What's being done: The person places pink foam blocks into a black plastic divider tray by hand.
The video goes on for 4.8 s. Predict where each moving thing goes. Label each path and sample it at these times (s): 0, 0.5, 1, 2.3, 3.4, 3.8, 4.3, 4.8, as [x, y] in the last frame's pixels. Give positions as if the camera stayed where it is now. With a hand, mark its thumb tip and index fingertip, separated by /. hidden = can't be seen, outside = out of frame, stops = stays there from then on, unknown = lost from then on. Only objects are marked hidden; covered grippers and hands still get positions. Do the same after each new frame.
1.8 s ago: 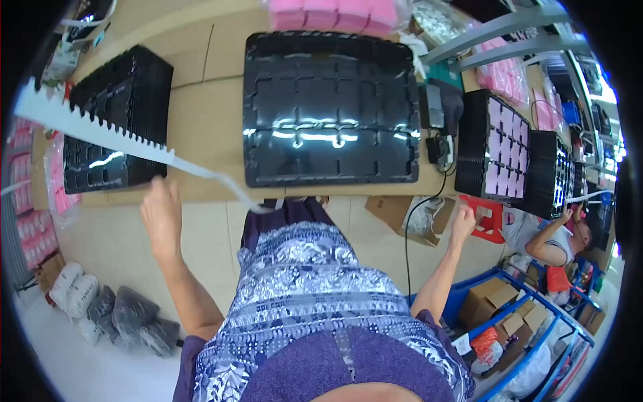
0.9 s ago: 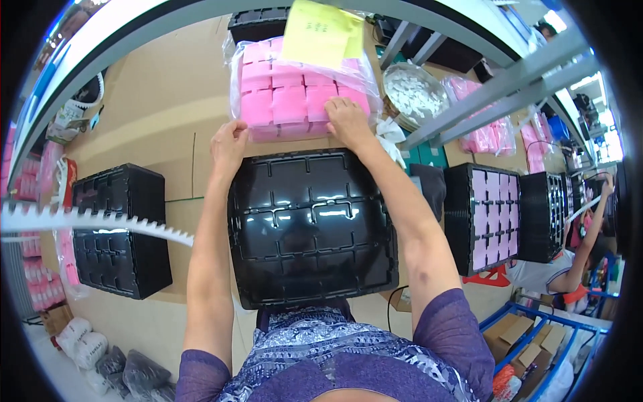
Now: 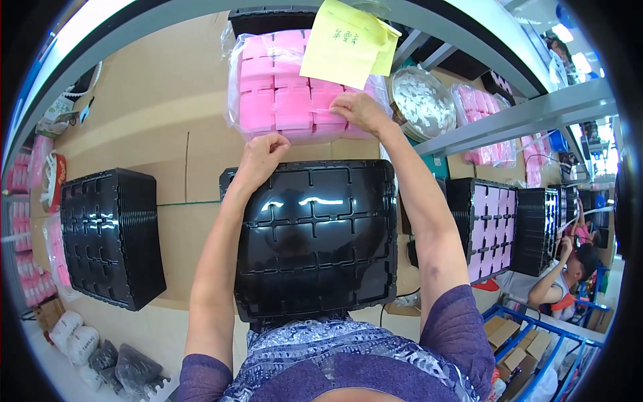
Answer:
pink slotted foam sheet: [303, 82] [313, 96] [321, 85] [310, 180] [311, 235] stops
left hand: [285, 147]/[285, 146] [257, 89]/[287, 102] [245, 75]/[246, 72] [240, 236]/[243, 231] [245, 287]/[246, 283] stops
right hand: [330, 113]/[331, 108] [345, 75]/[345, 57] [293, 100]/[280, 109] [386, 219]/[388, 228] [380, 272]/[385, 277] stops

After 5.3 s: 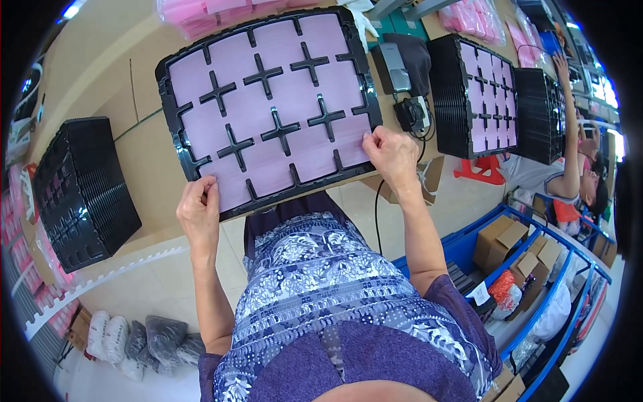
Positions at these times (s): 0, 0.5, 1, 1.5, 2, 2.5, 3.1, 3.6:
black plastic divider tray: [271, 107] [271, 107] [271, 107] [271, 107] [291, 105] [467, 115] [474, 101] [492, 95]
pink slotted foam sheet: [271, 107] [270, 104] [276, 106] [271, 102] [287, 107] [462, 114] [472, 101] [492, 95]
left hand: [212, 184]/[211, 180] [233, 203]/[228, 179] [219, 92]/[200, 75] [204, 90]/[192, 72] [182, 147]/[170, 137] [425, 100]/[433, 67] [455, 100]/[452, 73] [368, 145]/[371, 128]
right hand: [368, 136]/[376, 144] [355, 173]/[351, 141] [326, 61]/[326, 36] [320, 55]/[321, 35] [355, 83]/[365, 62] [503, 132]/[512, 123] [505, 98]/[509, 93] [467, 71]/[463, 60]

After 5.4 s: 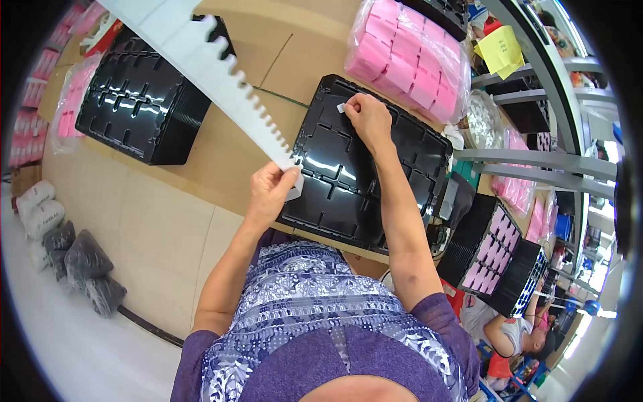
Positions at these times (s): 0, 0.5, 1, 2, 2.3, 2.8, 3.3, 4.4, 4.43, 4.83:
long white notched adhesive strip: [221, 85] [202, 135] [199, 180] [212, 96] [270, 72] [273, 74] [229, 105] [200, 124] [199, 125] [210, 118]
small white adhesive tab: [342, 108] [341, 113] [341, 113] [356, 108] [339, 142] hidden hidden hidden hidden hidden
left hand: [294, 171]/[298, 171] [301, 164]/[306, 172] [298, 166]/[303, 168] [298, 159]/[303, 161] [299, 154]/[300, 154] [306, 149]/[308, 148] [310, 152]/[312, 159] [300, 156]/[302, 157] stops
right hand: [346, 107]/[352, 109] [347, 110]/[352, 108] [343, 111]/[350, 109] [359, 108]/[363, 109] [340, 136]/[341, 130] [310, 158]/[316, 159] [325, 168]/[324, 166] [429, 155]/[430, 157] [429, 155]/[430, 158] [421, 155]/[425, 158]

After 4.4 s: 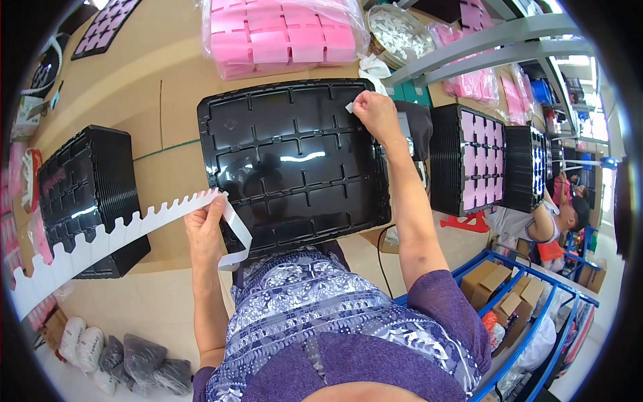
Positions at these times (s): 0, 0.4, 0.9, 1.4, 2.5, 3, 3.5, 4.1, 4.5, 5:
long white notched adhesive strip: [126, 233] [128, 223] [125, 204] [128, 194] [133, 170] [141, 252] [168, 276] [177, 282] [180, 259] [177, 270]
left hand: [219, 196]/[222, 195] [219, 196]/[223, 194] [210, 206]/[215, 202] [211, 208]/[216, 205] [249, 192]/[258, 195] [248, 242]/[251, 243] [287, 247]/[287, 249] [283, 249]/[288, 242] stops
right hand: [356, 104]/[359, 105] [349, 108]/[355, 108] [354, 104]/[359, 105] [349, 115]/[353, 113] [264, 199]/[264, 198] [368, 197]/[369, 197] [367, 191]/[374, 191] [370, 207]/[374, 206] [371, 203]/[374, 204] [366, 192]/[373, 190]

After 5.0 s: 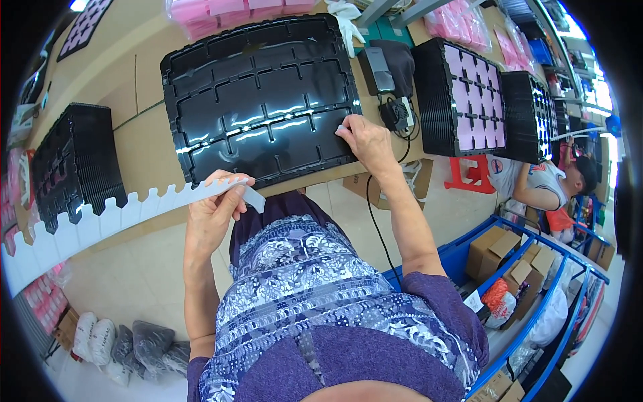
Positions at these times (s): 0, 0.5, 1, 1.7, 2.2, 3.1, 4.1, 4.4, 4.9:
long white notched adhesive strip: [131, 213] [140, 221] [133, 215] [91, 188] [89, 202] [102, 261] [95, 230] [92, 230] [72, 290]
small white adhesive tab: [340, 130] [340, 129] [355, 140] hidden hidden hidden hidden hidden hidden
left hand: [240, 184]/[250, 181] [245, 184]/[254, 179] [236, 186]/[237, 177] [234, 174]/[242, 169] [214, 165]/[221, 178] [212, 211]/[209, 215] [213, 213]/[210, 215] [166, 219]/[165, 216] [217, 138]/[217, 129]
right hand: [341, 129]/[350, 126] [346, 125]/[351, 126] [347, 143]/[353, 146] [243, 167]/[241, 160] [246, 173]/[250, 175] [225, 157]/[228, 153] [227, 160]/[228, 159] [374, 141]/[379, 143] [414, 175]/[418, 179]

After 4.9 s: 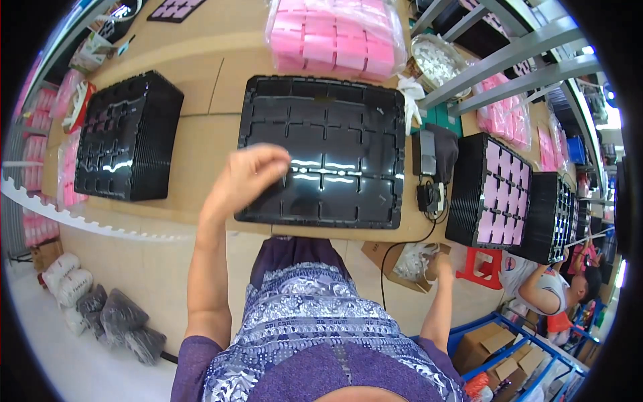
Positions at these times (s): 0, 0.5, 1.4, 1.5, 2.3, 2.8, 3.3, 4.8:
pink slotted foam sheet: hidden [337, 27] [337, 27] [336, 26] [329, 27] [325, 25] [331, 23] [334, 154]
left hand: [283, 167]/[285, 160] [300, 79]/[299, 79] [296, 60]/[297, 58] [297, 60]/[298, 59] [282, 66]/[280, 70] [291, 30]/[300, 42] [282, 25]/[286, 27] [253, 185]/[256, 180]
right hand: [432, 257]/[435, 262] [334, 64]/[340, 59] [334, 63]/[340, 55] [333, 65]/[338, 55] [326, 52]/[329, 52] [334, 33]/[336, 38] [352, 39]/[326, 44] [394, 200]/[400, 200]

